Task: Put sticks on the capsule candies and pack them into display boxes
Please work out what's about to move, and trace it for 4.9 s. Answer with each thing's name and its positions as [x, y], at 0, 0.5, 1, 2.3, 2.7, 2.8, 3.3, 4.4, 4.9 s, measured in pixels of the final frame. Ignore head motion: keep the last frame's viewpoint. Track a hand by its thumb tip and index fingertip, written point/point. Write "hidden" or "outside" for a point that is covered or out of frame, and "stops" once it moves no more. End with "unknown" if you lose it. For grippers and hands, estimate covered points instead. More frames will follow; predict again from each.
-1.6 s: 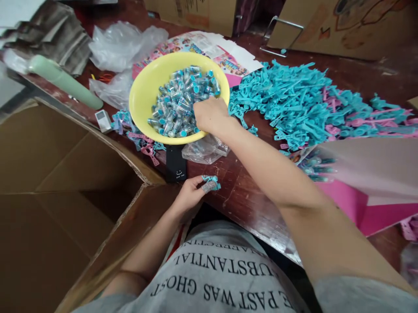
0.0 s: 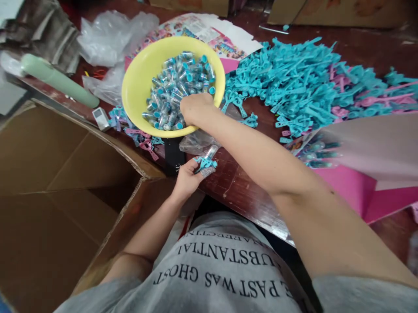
pink display box with white lid: [353, 178] [353, 178] [353, 178] [365, 173] [356, 169] stops
blue plastic stick: [206, 163] [229, 160] [248, 170] [311, 176] [301, 165] [300, 164] hidden hidden hidden
blue plastic stick: [250, 121] [250, 121] [250, 121] [250, 121] [256, 118] [254, 116] [230, 150] [220, 166] [206, 162]
clear candy capsule with blue cap: [212, 152] [234, 148] [257, 160] [324, 177] hidden hidden hidden hidden hidden
clear candy capsule with blue cap: hidden [247, 159] [267, 176] [324, 182] hidden hidden hidden hidden hidden
clear candy capsule with blue cap: hidden hidden hidden hidden hidden hidden hidden [223, 159] [213, 159]
left hand: [217, 168]/[211, 164] [239, 167]/[231, 163] [257, 179]/[252, 173] [282, 176]/[283, 151] [260, 127]/[259, 116] [253, 121]/[255, 113] [228, 147]/[230, 149] [218, 167]/[224, 165] [201, 166]/[208, 161]
right hand: [166, 111]/[179, 114] [250, 164]/[243, 146] [268, 178]/[264, 175] [320, 178]/[324, 171] [313, 167]/[306, 168] [311, 166]/[305, 171] [237, 129]/[231, 122] [222, 157]/[223, 156] [204, 150]/[225, 162]

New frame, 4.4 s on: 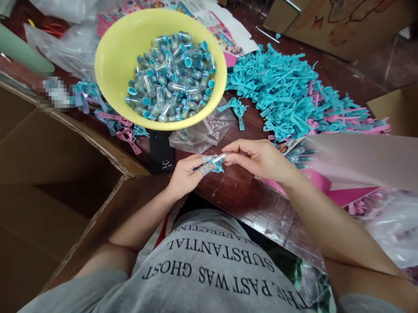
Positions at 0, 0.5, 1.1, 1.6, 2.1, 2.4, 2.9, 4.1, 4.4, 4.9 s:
blue plastic stick: [216, 165] [200, 160] [197, 160] [228, 172] [260, 196] [295, 185] [281, 183] hidden hidden hidden
blue plastic stick: [229, 104] [229, 104] [229, 104] [229, 104] [229, 104] [229, 104] [229, 104] hidden hidden [231, 145]
clear candy capsule with blue cap: [220, 158] [209, 157] [199, 147] [236, 160] [276, 197] [310, 188] [288, 180] hidden hidden hidden
clear candy capsule with blue cap: hidden hidden [194, 101] [246, 176] [276, 204] [314, 196] hidden hidden hidden hidden
left hand: [214, 165]/[219, 164] [194, 164]/[202, 159] [207, 162]/[201, 158] [234, 179]/[231, 176] [262, 206]/[262, 182] [273, 192]/[274, 153] [264, 180]/[271, 155] [253, 150]/[257, 141] [228, 155]/[232, 153] [221, 151]/[225, 148]
right hand: [222, 156]/[220, 155] [201, 147]/[221, 161] [196, 104]/[191, 95] [244, 181]/[242, 176] [272, 209]/[270, 186] [302, 192]/[299, 179] [284, 186]/[284, 182] [194, 99]/[188, 88] [189, 78]/[183, 82] [250, 152]/[243, 143]

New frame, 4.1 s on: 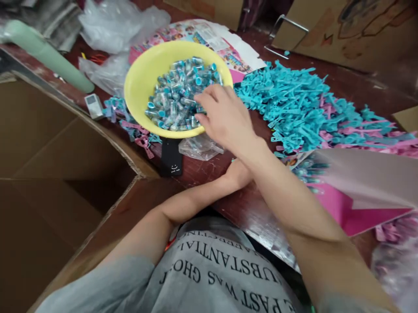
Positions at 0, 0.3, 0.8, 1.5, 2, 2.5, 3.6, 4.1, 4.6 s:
pink display box with white lid: [343, 191] [343, 191] [343, 191] [343, 191] [343, 191] [343, 191] [343, 191] [359, 193] [331, 193]
blue plastic stick: hidden hidden [233, 153] [234, 181] [207, 159] [205, 166] [270, 203] outside [339, 178]
clear candy capsule with blue cap: hidden hidden [254, 157] [241, 176] [212, 150] [209, 156] [290, 199] outside [340, 168]
clear candy capsule with blue cap: hidden hidden hidden hidden hidden [198, 100] [298, 224] outside hidden
left hand: [259, 160]/[263, 151] [234, 164]/[238, 161] [225, 159]/[230, 156] [237, 176]/[233, 181] [206, 161]/[206, 169] [214, 175]/[209, 174] [280, 217]/[269, 216] [353, 199]/[339, 189] [324, 172]/[331, 168]
right hand: [202, 112]/[197, 103] [199, 94]/[194, 97] [253, 161]/[247, 152] [247, 180]/[238, 173] [222, 125]/[223, 120] [202, 104]/[193, 98] [312, 244]/[305, 216] [402, 224]/[403, 209] [341, 171]/[336, 170]

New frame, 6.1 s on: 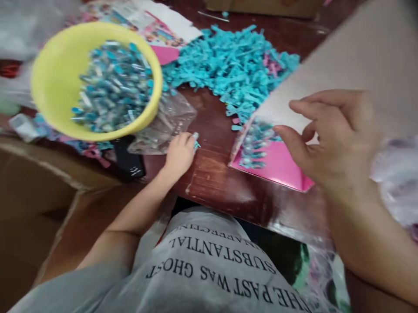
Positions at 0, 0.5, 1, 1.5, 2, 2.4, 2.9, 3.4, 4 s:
pink display box with white lid: [278, 152] [278, 152] [278, 152] [278, 152] [278, 152] [278, 152] [278, 152] [278, 152] [297, 148]
blue plastic stick: [195, 143] [160, 163] [150, 166] [150, 163] [135, 159] [141, 162] [182, 161] [208, 172] [326, 160]
clear candy capsule with blue cap: hidden hidden [153, 159] [157, 158] [139, 150] [141, 150] [191, 148] [219, 162] [357, 165]
clear candy capsule with blue cap: hidden hidden hidden hidden hidden hidden [196, 162] [224, 179] [364, 172]
left hand: [193, 147]/[197, 136] [165, 165]/[165, 154] [150, 169]/[160, 169] [149, 167]/[153, 157] [146, 169]/[147, 159] [151, 165]/[149, 156] [190, 170]/[187, 165] [214, 182]/[212, 174] [277, 166]/[264, 154]
right hand: [271, 130]/[279, 107] [126, 91]/[126, 90] [153, 162]/[150, 161] [146, 165]/[156, 159] [114, 121]/[127, 121] [117, 117]/[114, 118] [193, 168]/[191, 164] [228, 184]/[225, 175] [314, 169]/[313, 153]

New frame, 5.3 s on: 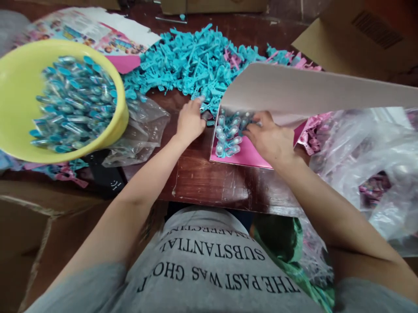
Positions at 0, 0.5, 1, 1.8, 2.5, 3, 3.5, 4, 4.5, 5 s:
blue plastic stick: [204, 104] [179, 126] [153, 150] [139, 171] [134, 173] [161, 170] [187, 170] [269, 140] [244, 142] [274, 155]
blue plastic stick: hidden hidden [190, 117] [190, 117] [190, 117] [190, 117] [190, 117] [190, 117] [192, 111] [186, 136]
clear candy capsule with blue cap: hidden hidden hidden [141, 166] [131, 160] [164, 157] [199, 163] [290, 138] [252, 139] [305, 142]
clear candy capsule with blue cap: hidden hidden hidden hidden hidden [171, 171] [205, 172] [291, 142] [298, 146] [305, 150]
right hand: [242, 129]/[246, 133] [128, 132]/[132, 121] [79, 121]/[75, 115] [135, 171]/[139, 168] [66, 125]/[59, 124] [173, 175]/[166, 170] [203, 180]/[203, 165] [270, 146]/[264, 139] [249, 144]/[255, 147] [284, 157]/[279, 150]

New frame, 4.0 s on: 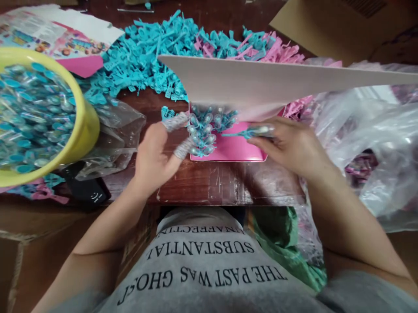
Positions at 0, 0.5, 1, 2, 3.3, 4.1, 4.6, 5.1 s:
blue plastic stick: [243, 134] [222, 138] [247, 150] [211, 179] [214, 181] [224, 133] hidden hidden
blue plastic stick: [168, 113] [169, 111] [159, 139] [159, 139] [159, 139] [159, 139] [164, 134] [147, 153]
clear candy capsule with blue cap: [263, 130] [230, 134] [275, 134] [218, 163] [229, 172] [231, 129] hidden hidden
clear candy capsule with blue cap: [265, 134] [269, 138] [275, 143] [232, 178] [229, 180] hidden hidden hidden
left hand: [191, 145]/[184, 120] [170, 119]/[169, 111] [186, 151]/[179, 125] [216, 189]/[221, 191] [202, 187]/[204, 188] [199, 155]/[204, 146] [163, 140]/[162, 128] [149, 163]/[149, 151]
right hand: [243, 140]/[239, 134] [227, 140]/[234, 142] [255, 152]/[253, 144] [227, 186]/[224, 174] [221, 187]/[222, 186] [222, 139]/[228, 133] [217, 135]/[227, 132] [219, 143]/[221, 134]

